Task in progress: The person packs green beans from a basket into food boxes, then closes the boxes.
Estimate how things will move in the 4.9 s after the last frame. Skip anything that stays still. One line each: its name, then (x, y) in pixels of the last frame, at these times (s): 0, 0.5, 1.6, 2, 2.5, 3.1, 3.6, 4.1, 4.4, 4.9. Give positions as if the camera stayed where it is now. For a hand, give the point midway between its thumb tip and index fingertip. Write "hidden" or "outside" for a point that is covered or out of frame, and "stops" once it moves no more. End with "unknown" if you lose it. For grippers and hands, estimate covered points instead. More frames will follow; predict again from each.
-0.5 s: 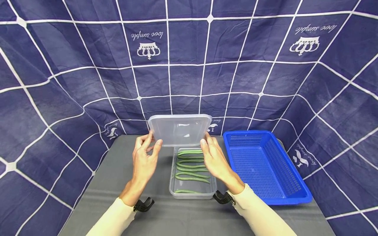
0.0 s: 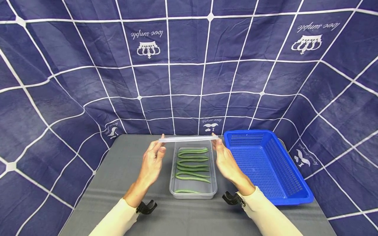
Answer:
translucent plastic box lid: (188, 138) (193, 143) (193, 161) (193, 166) stops
left hand: (161, 140) (166, 146) (172, 175) (173, 180) (175, 172) (180, 151) (180, 148) (180, 148) (180, 148) (181, 154)
right hand: (214, 137) (219, 139) (211, 163) (210, 169) (211, 166) (201, 146) (201, 145) (201, 145) (201, 145) (202, 149)

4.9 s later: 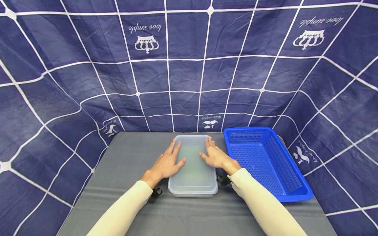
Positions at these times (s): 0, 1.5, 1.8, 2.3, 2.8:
left hand: (180, 152) (183, 165) stops
right hand: (202, 147) (203, 164) stops

